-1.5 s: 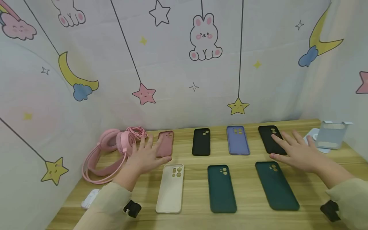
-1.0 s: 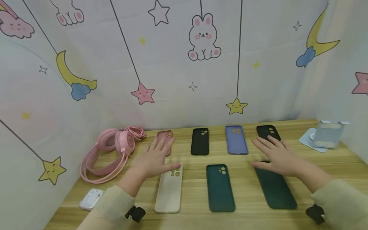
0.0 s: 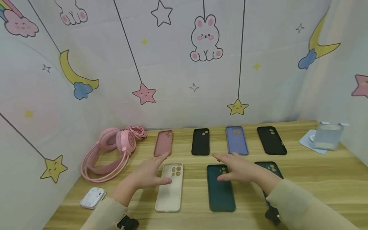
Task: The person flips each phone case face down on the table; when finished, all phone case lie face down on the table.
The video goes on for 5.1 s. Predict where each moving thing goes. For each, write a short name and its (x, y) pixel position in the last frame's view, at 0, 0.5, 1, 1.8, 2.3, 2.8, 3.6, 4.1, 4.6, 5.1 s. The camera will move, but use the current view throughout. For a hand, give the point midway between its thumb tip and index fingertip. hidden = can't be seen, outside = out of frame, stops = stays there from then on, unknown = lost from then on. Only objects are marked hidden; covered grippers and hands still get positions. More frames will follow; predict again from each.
left hand: (169, 164) (164, 172) (157, 177) (157, 185) (159, 186) (158, 186) (159, 182) (157, 179) (162, 176) (166, 178)
right hand: (211, 165) (193, 175) (182, 179) (174, 192) (175, 192) (175, 193) (176, 190) (172, 186) (170, 181) (167, 179)

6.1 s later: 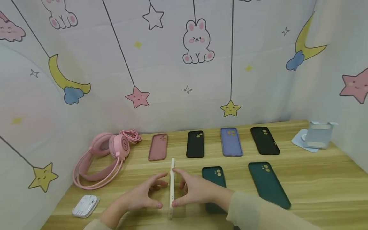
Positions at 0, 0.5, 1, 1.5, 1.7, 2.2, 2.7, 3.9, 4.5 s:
left hand: (163, 185) (163, 187) (160, 190) (159, 193) (159, 194) (158, 196) (159, 190) (198, 180) (204, 186)
right hand: (169, 182) (173, 183) (171, 186) (173, 192) (174, 198) (173, 194) (190, 176) (215, 179) (217, 184)

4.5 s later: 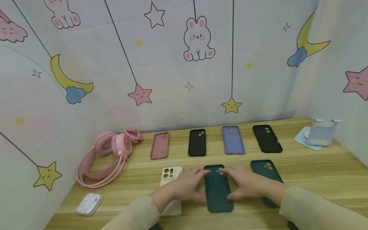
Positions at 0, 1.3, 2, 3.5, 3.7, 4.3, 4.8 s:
left hand: (206, 184) (205, 187) (205, 181) (209, 174) stops
right hand: (219, 182) (219, 185) (220, 183) (213, 177) (212, 176) (211, 175) (209, 175)

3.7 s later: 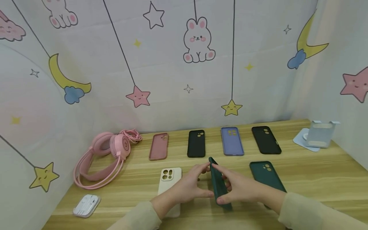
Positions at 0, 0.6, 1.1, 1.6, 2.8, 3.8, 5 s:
left hand: (209, 175) (208, 176) (207, 176) (211, 182) (208, 187) (209, 186) (249, 174)
right hand: (211, 178) (210, 176) (208, 176) (215, 176) (223, 181) (225, 181) (264, 171)

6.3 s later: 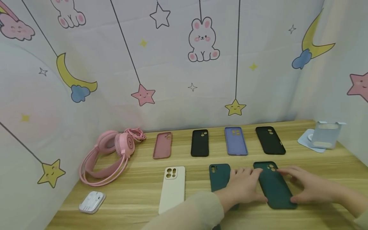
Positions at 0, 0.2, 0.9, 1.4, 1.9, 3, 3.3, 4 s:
dark green phone case: (275, 185) (274, 184) (275, 185) (277, 183) (281, 182) (279, 181) stops
left hand: (262, 183) (264, 185) (264, 185) (265, 180) (268, 178) (270, 177) (271, 180) (272, 184)
right hand: (277, 182) (278, 183) (279, 184) (279, 182) (275, 175) (272, 174) (275, 173) (277, 173)

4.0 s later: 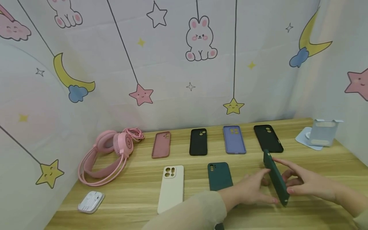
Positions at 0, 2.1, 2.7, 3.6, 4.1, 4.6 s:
dark green phone case: (276, 177) (280, 180) (276, 182) (274, 183) stops
left hand: (269, 182) (269, 185) (266, 184) (265, 185) (265, 185) (260, 179)
right hand: (275, 171) (289, 179) (285, 182) (282, 183) (281, 183) (281, 177)

